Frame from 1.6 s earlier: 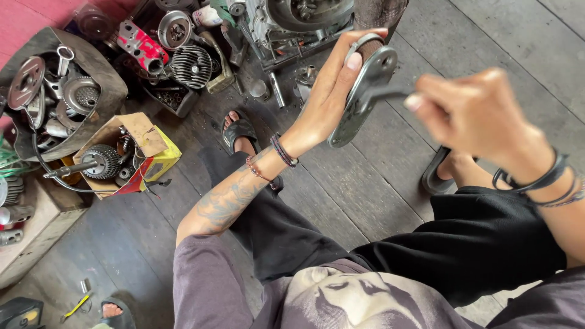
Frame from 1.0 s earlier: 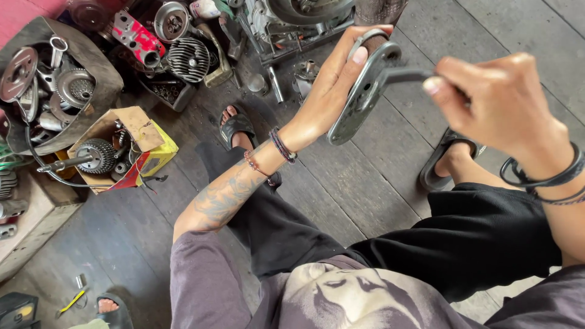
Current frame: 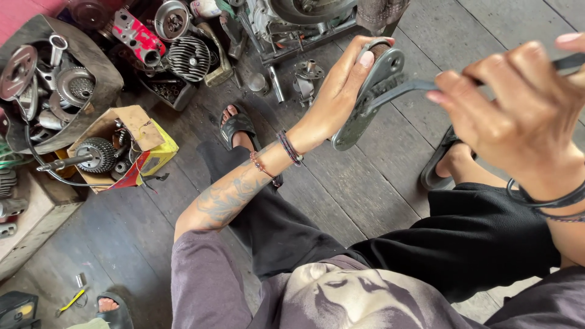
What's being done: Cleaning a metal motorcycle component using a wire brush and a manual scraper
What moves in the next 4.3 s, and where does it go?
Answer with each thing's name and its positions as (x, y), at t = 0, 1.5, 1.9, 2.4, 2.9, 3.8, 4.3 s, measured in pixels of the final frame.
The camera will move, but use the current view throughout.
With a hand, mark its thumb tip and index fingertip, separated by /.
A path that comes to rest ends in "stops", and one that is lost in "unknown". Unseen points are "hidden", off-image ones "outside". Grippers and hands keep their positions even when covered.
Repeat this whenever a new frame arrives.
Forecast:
black-handled wire brush: (448, 87) (443, 89) (441, 84) (442, 87) (448, 78) (452, 76) (466, 63)
right hand: (430, 81)/(448, 77) (424, 85)/(443, 78) (430, 82)/(447, 72) (429, 82)/(440, 78) (428, 82)/(444, 75) (432, 84)/(448, 79) (447, 76)/(462, 72)

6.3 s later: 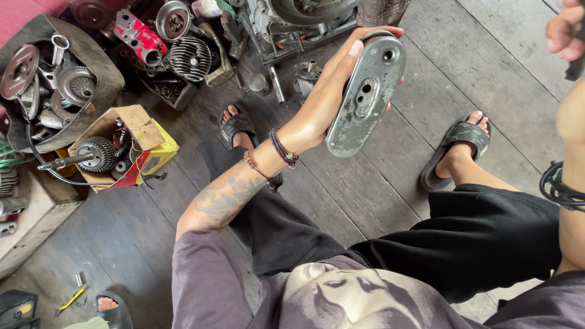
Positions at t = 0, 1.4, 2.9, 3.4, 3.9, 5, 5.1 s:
oval metal air filter: (366, 94) (368, 92) (375, 103) (373, 95) stops
black-handled wire brush: hidden (481, 55) (447, 99) (454, 80) (450, 77) (444, 88) (430, 95)
left hand: (364, 45)/(400, 37) (363, 47)/(388, 43) (376, 64)/(404, 51) (372, 56)/(401, 47) (370, 55)/(401, 51) (362, 50)/(392, 43) (360, 51)/(391, 40)

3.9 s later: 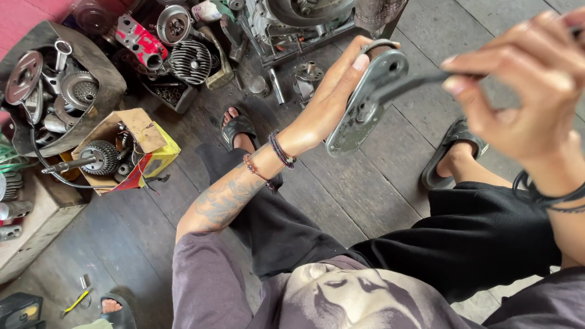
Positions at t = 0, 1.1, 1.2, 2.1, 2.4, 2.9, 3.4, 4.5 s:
oval metal air filter: (367, 99) (367, 94) (368, 94) (363, 77) (364, 59) (342, 80) (334, 58) (396, 44)
black-handled wire brush: (445, 76) (440, 87) (426, 94) (416, 86) (453, 46) (460, 34) (392, 78) (561, 21)
left hand: (365, 55)/(396, 51) (356, 50)/(387, 43) (355, 51)/(385, 40) (338, 55)/(365, 18) (337, 46)/(359, 13) (317, 20)/(377, 20) (289, 26)/(324, 12) (367, 30)/(409, 49)
right hand: (454, 73)/(453, 62) (440, 93)/(449, 84) (430, 97)/(438, 90) (417, 91)/(428, 90) (462, 45)/(450, 47) (457, 48)/(441, 20) (385, 80)/(369, 92) outside

